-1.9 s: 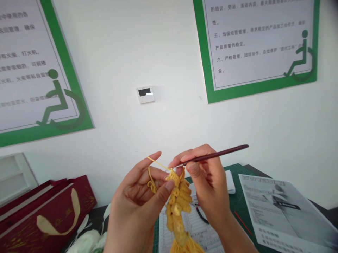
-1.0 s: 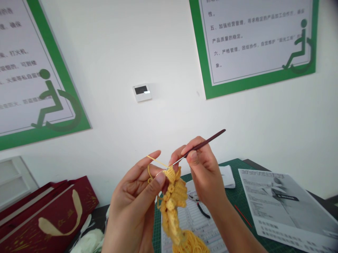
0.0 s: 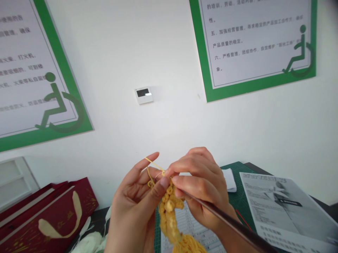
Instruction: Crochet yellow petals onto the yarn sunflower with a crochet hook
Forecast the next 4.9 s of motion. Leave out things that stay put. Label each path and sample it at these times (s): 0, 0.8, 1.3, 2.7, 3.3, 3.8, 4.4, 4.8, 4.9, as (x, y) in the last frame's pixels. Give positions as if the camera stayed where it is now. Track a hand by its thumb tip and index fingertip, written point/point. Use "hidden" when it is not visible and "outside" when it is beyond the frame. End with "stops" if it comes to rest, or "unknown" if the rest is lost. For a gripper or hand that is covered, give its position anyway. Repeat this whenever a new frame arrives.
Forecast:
crochet hook with maroon handle: (206, 204) (197, 199) (189, 159) (202, 181) (186, 156) (189, 164) (184, 159) (190, 156) (196, 154)
yellow crocheted sunflower: (170, 207) (169, 201) (172, 205) (173, 209) (170, 207) (176, 205) (171, 199) (172, 203) (171, 205)
left hand: (174, 175)/(157, 154) (172, 171)/(151, 154) (174, 175)/(161, 162) (178, 179)/(166, 154) (171, 174)/(167, 171) (171, 173)/(144, 144) (165, 169)/(144, 148) (172, 177)/(147, 150) (173, 178)/(150, 151)
right hand: (173, 184)/(173, 194) (176, 182)/(169, 184) (181, 154)/(185, 170) (181, 177)/(180, 181) (183, 148)/(183, 167) (171, 169)/(174, 169) (178, 158)/(177, 163) (188, 155)/(184, 161) (190, 157)/(186, 161)

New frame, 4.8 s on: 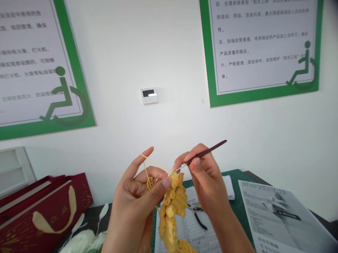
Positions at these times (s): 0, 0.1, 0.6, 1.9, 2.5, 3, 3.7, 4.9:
crochet hook with maroon handle: (194, 158) (201, 156) (223, 183) (202, 192) (210, 190) (207, 203) (215, 165) (208, 178)
yellow crocheted sunflower: (173, 204) (172, 205) (172, 206) (172, 207) (178, 204) (180, 200) (176, 206) (177, 211)
left hand: (176, 177)/(151, 149) (176, 179)/(153, 150) (174, 173)/(155, 149) (169, 174)/(153, 147) (178, 169)/(143, 143) (175, 165)/(135, 144) (175, 169)/(143, 145) (182, 178)/(162, 145)
right hand: (193, 157)/(188, 162) (195, 159)/(190, 162) (193, 180)/(187, 183) (174, 186)/(176, 185) (182, 179)/(186, 178) (185, 177)/(181, 178) (195, 168)/(192, 171) (192, 179)/(191, 182)

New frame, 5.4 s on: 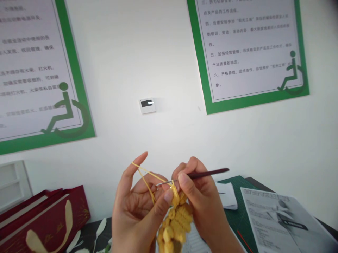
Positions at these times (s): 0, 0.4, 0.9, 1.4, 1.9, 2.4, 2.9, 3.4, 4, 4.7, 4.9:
crochet hook with maroon handle: (193, 176) (194, 211) (195, 168) (208, 169) (197, 169) (205, 166) (210, 171) (211, 171) (192, 190) (198, 169) (190, 168)
yellow crocheted sunflower: (175, 222) (178, 225) (173, 226) (172, 231) (175, 222) (172, 225) (177, 220) (179, 218) (174, 217) (168, 225) (167, 221)
left hand: (173, 182)/(144, 153) (178, 186)/(150, 155) (177, 191)/(153, 152) (174, 199)/(170, 157) (174, 180)/(153, 154) (176, 189)/(157, 156) (177, 188)/(156, 156) (178, 186)/(152, 157) (175, 183)/(146, 154) (172, 191)/(157, 156) (173, 185)/(155, 156)
right hand: (179, 172)/(184, 183) (182, 187)/(178, 191) (192, 167)/(190, 179) (203, 167)/(199, 180) (188, 171)/(187, 175) (201, 168)/(197, 173) (202, 172)/(198, 176) (201, 173)/(196, 177) (176, 189)/(179, 189) (196, 163)/(189, 177) (185, 160)/(184, 179)

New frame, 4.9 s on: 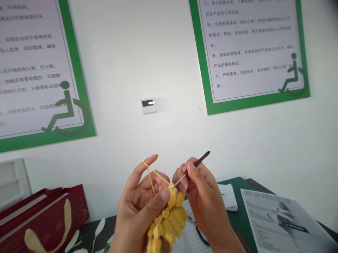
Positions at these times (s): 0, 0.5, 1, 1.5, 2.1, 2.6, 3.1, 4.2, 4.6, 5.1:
crochet hook with maroon handle: (191, 168) (198, 168) (206, 168) (216, 169) (191, 168) (195, 166) (192, 171) (204, 174) (222, 212) (201, 198)
yellow crocheted sunflower: (168, 221) (177, 218) (185, 211) (184, 208) (186, 215) (187, 223) (188, 226) (178, 233) (180, 232) (181, 221)
left hand: (174, 185)/(156, 156) (175, 183)/(149, 151) (180, 187)/(166, 170) (184, 194)/(166, 181) (180, 181)/(158, 155) (180, 184)/(154, 155) (181, 188)/(148, 154) (181, 196)/(151, 157) (178, 186)/(149, 158) (178, 180)/(155, 160)
right hand: (186, 160)/(185, 179) (189, 161)/(193, 177) (198, 160)/(203, 175) (204, 159)/(208, 174) (186, 163)/(182, 173) (191, 164)/(187, 171) (187, 170)/(183, 179) (197, 178)/(193, 182) (186, 198)/(186, 210) (182, 193)/(188, 199)

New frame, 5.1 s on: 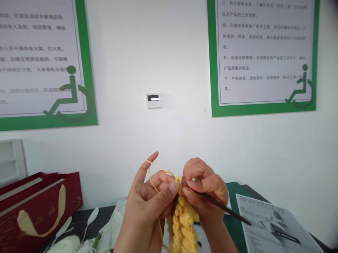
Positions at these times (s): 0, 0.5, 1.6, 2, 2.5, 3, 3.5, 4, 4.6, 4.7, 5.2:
crochet hook with maroon handle: (205, 197) (226, 186) (207, 212) (205, 186) (203, 171) (195, 170) (200, 165) (200, 163) (207, 163) (211, 165) (209, 228)
yellow crocheted sunflower: (182, 218) (182, 218) (183, 224) (182, 229) (173, 234) (184, 219) (175, 217) (174, 220) (170, 223) (171, 223) (177, 227)
left hand: (183, 177)/(157, 154) (179, 173)/(150, 148) (185, 182)/(149, 150) (190, 202)/(159, 148) (186, 211)/(160, 145) (183, 183)/(152, 146) (182, 179)/(153, 150) (182, 179)/(148, 149) (183, 181)/(153, 152) stops
right hand: (186, 190)/(192, 197) (198, 181)/(192, 185) (181, 189)/(179, 197) (192, 193)/(189, 193) (203, 167)/(196, 180) (185, 171)/(179, 179) (195, 163)/(190, 171) (193, 163)/(187, 170) (200, 165)/(195, 170) (202, 167)/(196, 173) (179, 196)/(171, 202)

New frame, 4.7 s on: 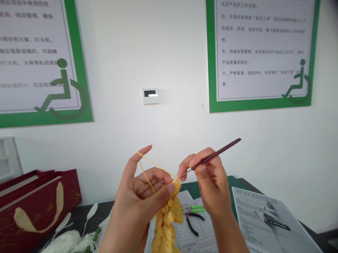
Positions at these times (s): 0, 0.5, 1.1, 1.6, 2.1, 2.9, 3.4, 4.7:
crochet hook with maroon handle: (207, 159) (205, 219) (195, 203) (189, 160) (201, 180) (185, 167) (194, 158) outside
yellow crocheted sunflower: (168, 216) (173, 219) (168, 216) (170, 213) (168, 215) (171, 214) (181, 203) outside
left hand: (180, 177)/(150, 149) (181, 176)/(148, 150) (172, 166)/(138, 145) (177, 177)/(152, 147) (179, 184)/(165, 149) (173, 174)/(131, 136) (175, 172)/(159, 146) outside
right hand: (198, 162)/(193, 168) (176, 190)/(167, 196) (174, 181)/(169, 180) (182, 157)/(183, 173) (186, 185)/(185, 186) (175, 168)/(174, 176) (176, 163)/(179, 164) outside

